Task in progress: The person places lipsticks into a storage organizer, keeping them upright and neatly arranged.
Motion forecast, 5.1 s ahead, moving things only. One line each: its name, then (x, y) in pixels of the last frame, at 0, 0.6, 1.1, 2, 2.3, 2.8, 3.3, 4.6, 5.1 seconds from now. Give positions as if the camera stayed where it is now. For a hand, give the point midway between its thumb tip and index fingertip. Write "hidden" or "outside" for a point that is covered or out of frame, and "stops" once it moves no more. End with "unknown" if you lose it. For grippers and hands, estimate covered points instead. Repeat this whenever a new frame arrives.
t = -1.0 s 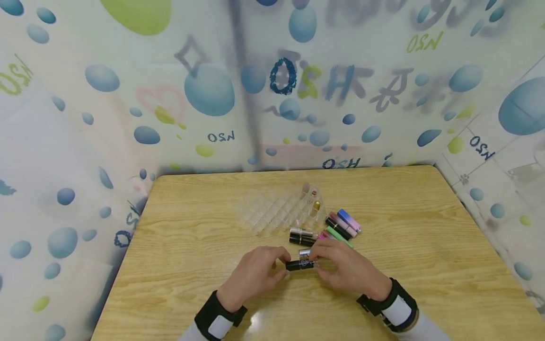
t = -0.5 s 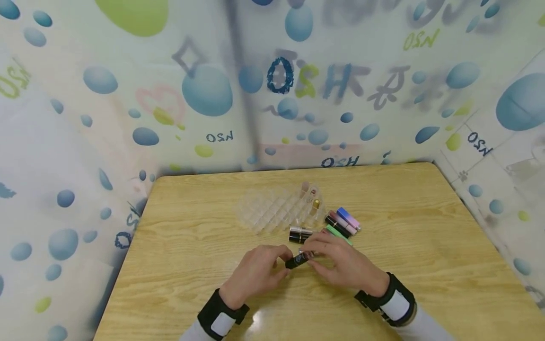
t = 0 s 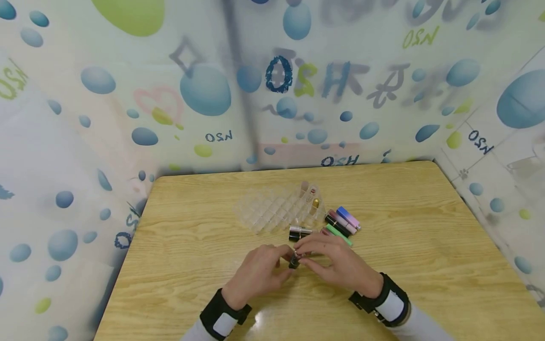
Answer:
black lipstick with patterned end: (295, 260) (295, 251) (301, 227) (305, 200) (308, 196) (307, 193) (307, 195) (305, 201) (305, 201)
left hand: (291, 266) (285, 256) (261, 225) (253, 221) stops
right hand: (294, 260) (293, 253) (300, 226) (303, 196) (304, 190) (303, 187) (303, 190) (302, 198) (301, 200)

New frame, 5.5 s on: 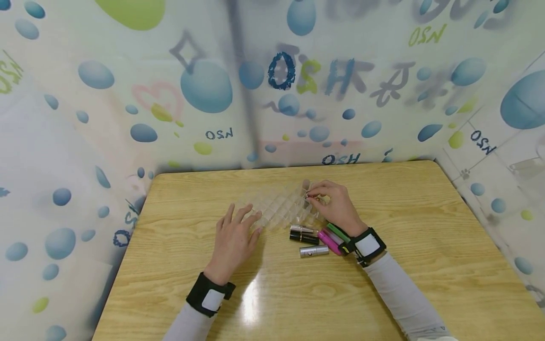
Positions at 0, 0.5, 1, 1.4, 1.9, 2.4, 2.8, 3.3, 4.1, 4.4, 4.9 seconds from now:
silver lipstick tube: (314, 251) (314, 251) (314, 251) (314, 251) (314, 252) (314, 251) (313, 256) (309, 258) (307, 257) stops
right hand: (303, 199) (305, 197) (307, 207) (312, 228) (314, 250) (315, 255) (315, 258) (312, 261) (311, 261) (310, 260) (304, 255)

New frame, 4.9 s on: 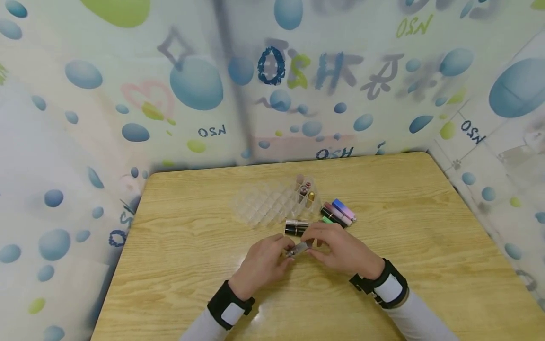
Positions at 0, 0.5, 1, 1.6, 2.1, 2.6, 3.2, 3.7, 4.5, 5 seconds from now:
silver lipstick tube: (298, 249) (295, 247) (294, 243) (297, 236) (299, 231) (301, 215) (306, 201) (307, 195) (306, 200) (305, 202)
left hand: (290, 255) (293, 252) (291, 248) (273, 235) (249, 217) stops
right hand: (298, 249) (291, 250) (290, 246) (293, 238) (295, 233) (299, 218) (303, 202) (304, 195) (303, 201) (302, 204)

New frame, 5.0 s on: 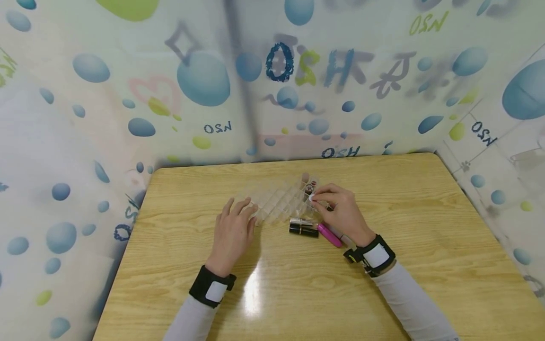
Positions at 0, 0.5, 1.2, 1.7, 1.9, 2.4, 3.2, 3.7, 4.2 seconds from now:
black lipstick with gold band: (303, 230) (303, 230) (303, 230) (303, 230) (303, 230) (302, 231) (302, 231) (299, 236) (296, 242)
left hand: (251, 212) (251, 213) (251, 212) (262, 220) (271, 230) (282, 238) (280, 239) (281, 237) (283, 242)
right hand: (307, 203) (307, 205) (308, 206) (307, 222) (305, 230) (304, 236) (305, 236) (302, 238) (298, 243)

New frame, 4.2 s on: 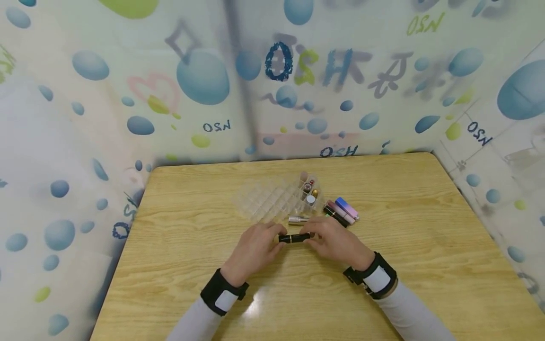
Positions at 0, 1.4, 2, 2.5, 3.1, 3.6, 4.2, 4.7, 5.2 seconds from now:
black lipstick with gold band: (295, 238) (295, 228) (294, 227) (293, 224) (293, 215) (294, 198) (295, 184) (297, 179) (299, 178)
left hand: (281, 240) (283, 235) (285, 236) (282, 231) (256, 205) stops
right hand: (297, 241) (297, 225) (295, 225) (290, 222) (289, 213) (291, 197) (292, 181) (294, 176) (294, 173)

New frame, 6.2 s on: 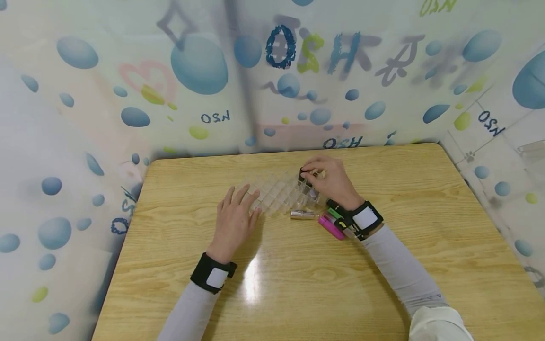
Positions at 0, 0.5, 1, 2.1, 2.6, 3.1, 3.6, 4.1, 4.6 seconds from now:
left hand: (254, 201) (255, 201) (255, 201) (255, 200) (264, 205) (273, 218) (277, 223) stops
right hand: (297, 173) (296, 176) (297, 176) (305, 196) (312, 209) unknown

